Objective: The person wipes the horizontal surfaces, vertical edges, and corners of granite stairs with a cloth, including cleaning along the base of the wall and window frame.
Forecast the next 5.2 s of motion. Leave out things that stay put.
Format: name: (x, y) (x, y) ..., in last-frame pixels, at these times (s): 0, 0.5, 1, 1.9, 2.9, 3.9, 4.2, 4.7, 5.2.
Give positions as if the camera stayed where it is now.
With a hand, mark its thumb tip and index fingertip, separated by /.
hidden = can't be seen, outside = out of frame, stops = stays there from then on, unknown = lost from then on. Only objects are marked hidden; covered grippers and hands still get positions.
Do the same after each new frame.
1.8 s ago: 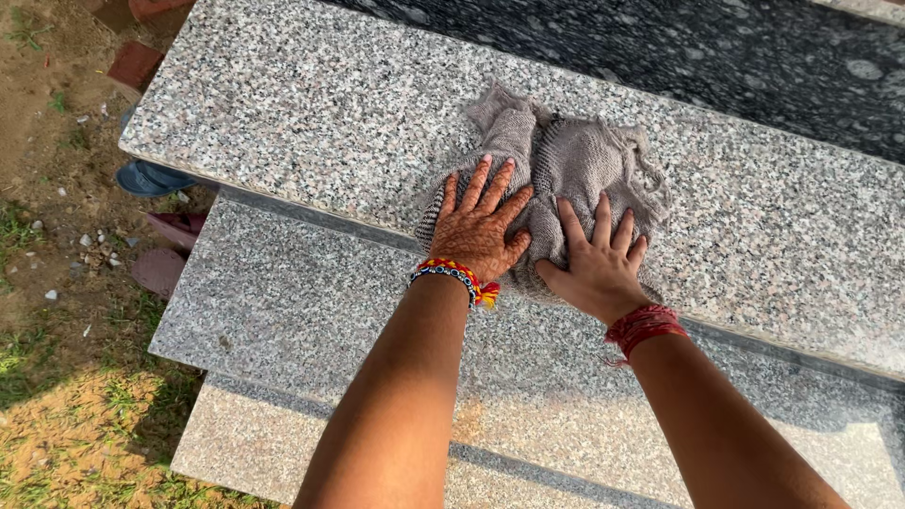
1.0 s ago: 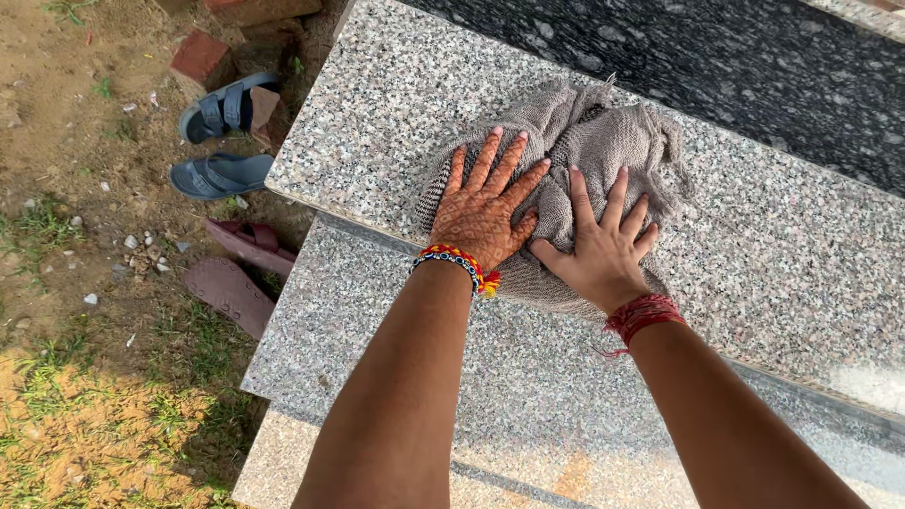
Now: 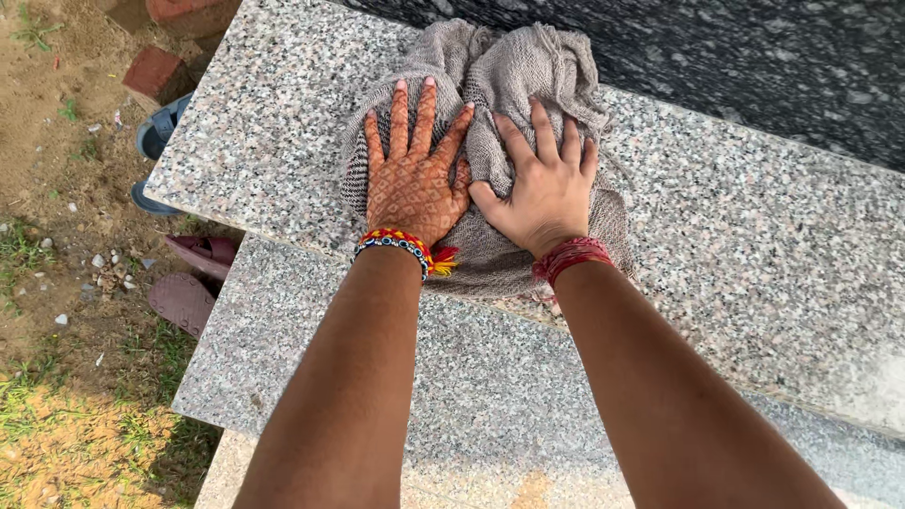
gray knitted cloth: (484, 153) (588, 238) (715, 268) (720, 258) (776, 271) (832, 256) (833, 262) (847, 263) (845, 292)
left hand: (463, 162)/(471, 107) (571, 259)/(587, 211) (701, 280)/(722, 243) (716, 251)/(726, 217) (759, 293)/(773, 258) (829, 258)/(844, 226) (833, 260)/(848, 227) (843, 261)/(859, 233) (820, 306)/(839, 277)
right hand: (476, 187)/(503, 117) (576, 283)/(609, 224) (700, 304)/(735, 257) (718, 265)/(741, 233) (763, 305)/(790, 271) (831, 270)/(859, 243) (837, 270)/(862, 245) (849, 273)/(878, 249) (829, 316)/(861, 295)

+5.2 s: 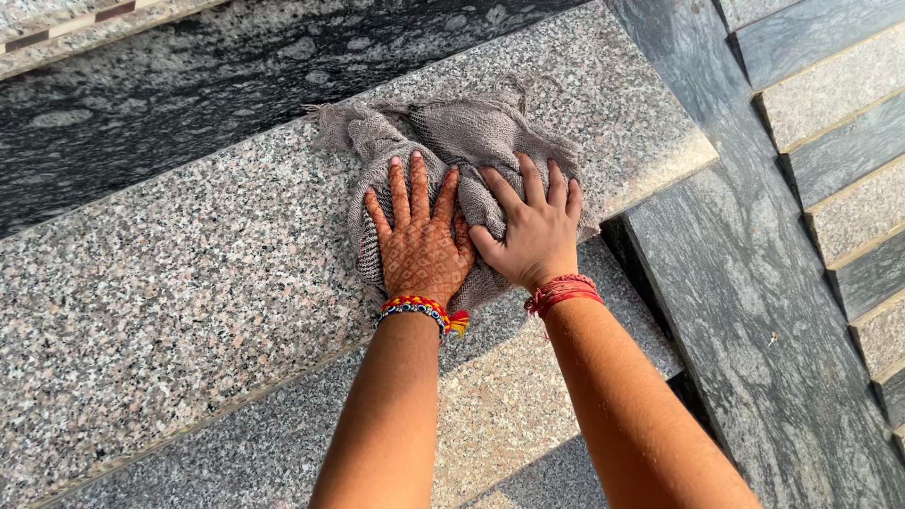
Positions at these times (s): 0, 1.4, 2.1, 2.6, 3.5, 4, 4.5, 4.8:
gray knitted cloth: (470, 184) (499, 163) (510, 162) (557, 210) (504, 316) (397, 376) (298, 382) (238, 353)
left hand: (463, 222)/(450, 171) (497, 164)/(454, 131) (511, 171)/(489, 136) (571, 268)/(555, 220) (514, 385)/(502, 341) (424, 449)/(399, 405) (320, 440)/(292, 396) (238, 383)/(208, 341)
right hand: (476, 229)/(488, 169) (512, 167)/(494, 124) (526, 184)/(524, 129) (581, 267)/(589, 211) (534, 394)/(527, 327) (446, 457)/(419, 382) (340, 436)/(318, 358) (251, 388)/(230, 308)

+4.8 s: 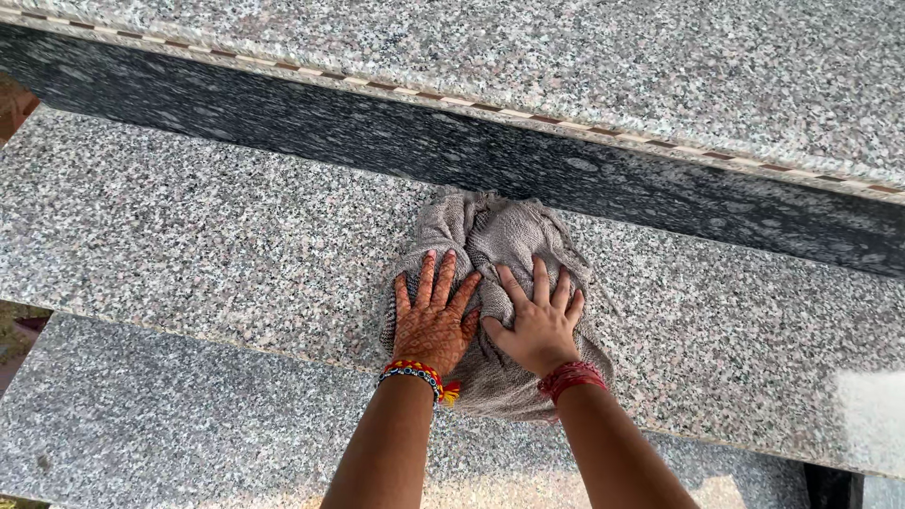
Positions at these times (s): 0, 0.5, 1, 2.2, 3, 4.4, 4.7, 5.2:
gray knitted cloth: (489, 294) (472, 238) (489, 215) (150, 172) (95, 164) (192, 468) (182, 420) (151, 428)
left hand: (477, 312)/(475, 274) (457, 241)/(455, 208) (476, 214)/(474, 179) (134, 204)/(122, 152) (78, 188)/(58, 147) outside/(167, 477) (169, 452)/(153, 413) (140, 465)/(135, 421)
right hand: (484, 320)/(502, 265) (463, 249)/(482, 202) (484, 227)/(504, 177) (139, 211)/(148, 135) (104, 188)/(101, 128) outside/(202, 470) (204, 469)/(192, 408) (140, 500)/(156, 428)

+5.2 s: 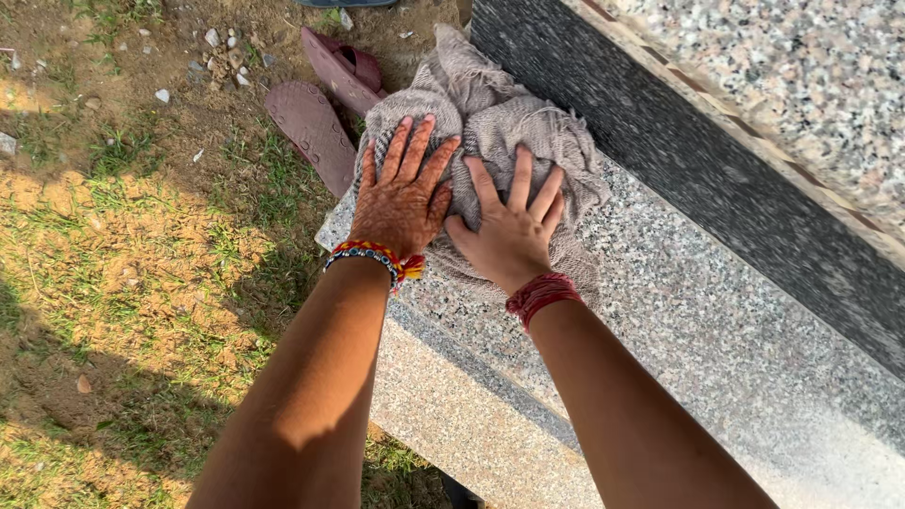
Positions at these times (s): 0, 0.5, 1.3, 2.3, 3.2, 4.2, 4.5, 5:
gray knitted cloth: (474, 156) (433, 285) (600, 389) (567, 340) (436, 181) (742, 379) (702, 288) (511, 112)
left hand: (448, 188)/(452, 138) (415, 350)/(412, 299) (582, 443)/(596, 402) (523, 387)/(546, 344) (423, 221)/(410, 166) (734, 359)/(720, 342) (664, 244)/(652, 227) (462, 50)/(445, 25)
right hand: (447, 221)/(470, 158) (420, 380)/(431, 314) (581, 469)/(601, 416) (516, 410)/(543, 360) (441, 246)/(439, 186) (780, 395)/(807, 406) (730, 298)/(756, 306) (512, 96)/(581, 127)

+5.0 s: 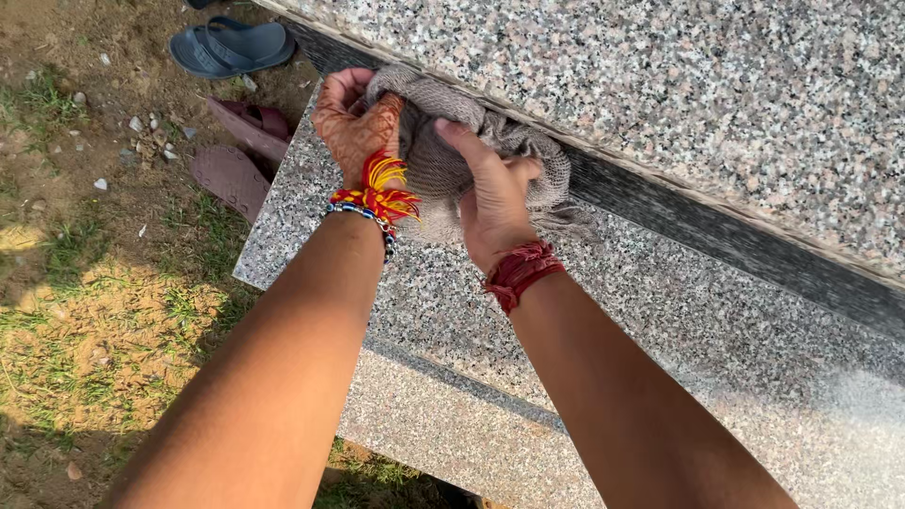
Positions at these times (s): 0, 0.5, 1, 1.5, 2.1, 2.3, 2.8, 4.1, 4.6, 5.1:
gray knitted cloth: (450, 146) (374, 136) (503, 211) (595, 274) (667, 282) (707, 299) (799, 320) (582, 227) (594, 268) (658, 313)
left hand: (394, 96)/(373, 77) (303, 74)/(279, 57) (462, 183)/(439, 148) (559, 242)/(524, 203) (639, 264)/(606, 224) (687, 284)/(657, 242) (782, 306)/(744, 277) (548, 194)/(515, 175) (565, 224)/(556, 208) (637, 267)/(632, 252)
right hand: (442, 132)/(518, 147) (335, 164)/(417, 129) (513, 236)/(567, 221) (637, 286)/(665, 271) (718, 302)/(747, 291) (754, 319)/(789, 307) (842, 325)/(883, 319) (615, 233)/(630, 234) (650, 278)/(645, 270) (723, 334)/(757, 326)

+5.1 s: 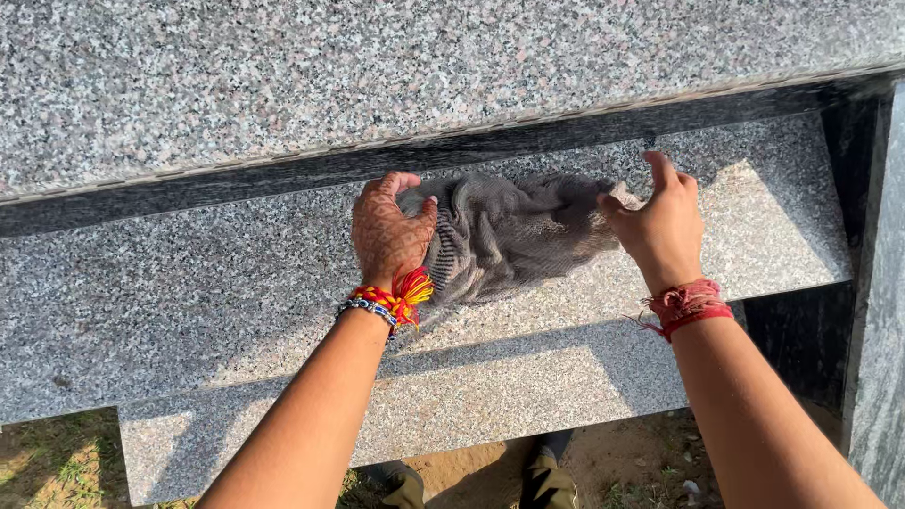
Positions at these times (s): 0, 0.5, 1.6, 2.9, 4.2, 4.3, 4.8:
gray knitted cloth: (498, 238) (492, 175) (708, 148) (546, 268) (359, 279) (337, 261) (352, 161)
left hand: (432, 201)/(417, 185) (447, 223)/(445, 156) (692, 204)/(693, 133) (512, 321)/(534, 262) (353, 360)/(322, 292) (338, 336)/(304, 271) (358, 226)/(322, 159)
right hand: (602, 201)/(649, 154) (469, 196)/(489, 136) (687, 182)/(717, 117) (513, 300)/(550, 251) (325, 365)/(325, 269) (310, 340)/(304, 251) (332, 221)/(328, 138)

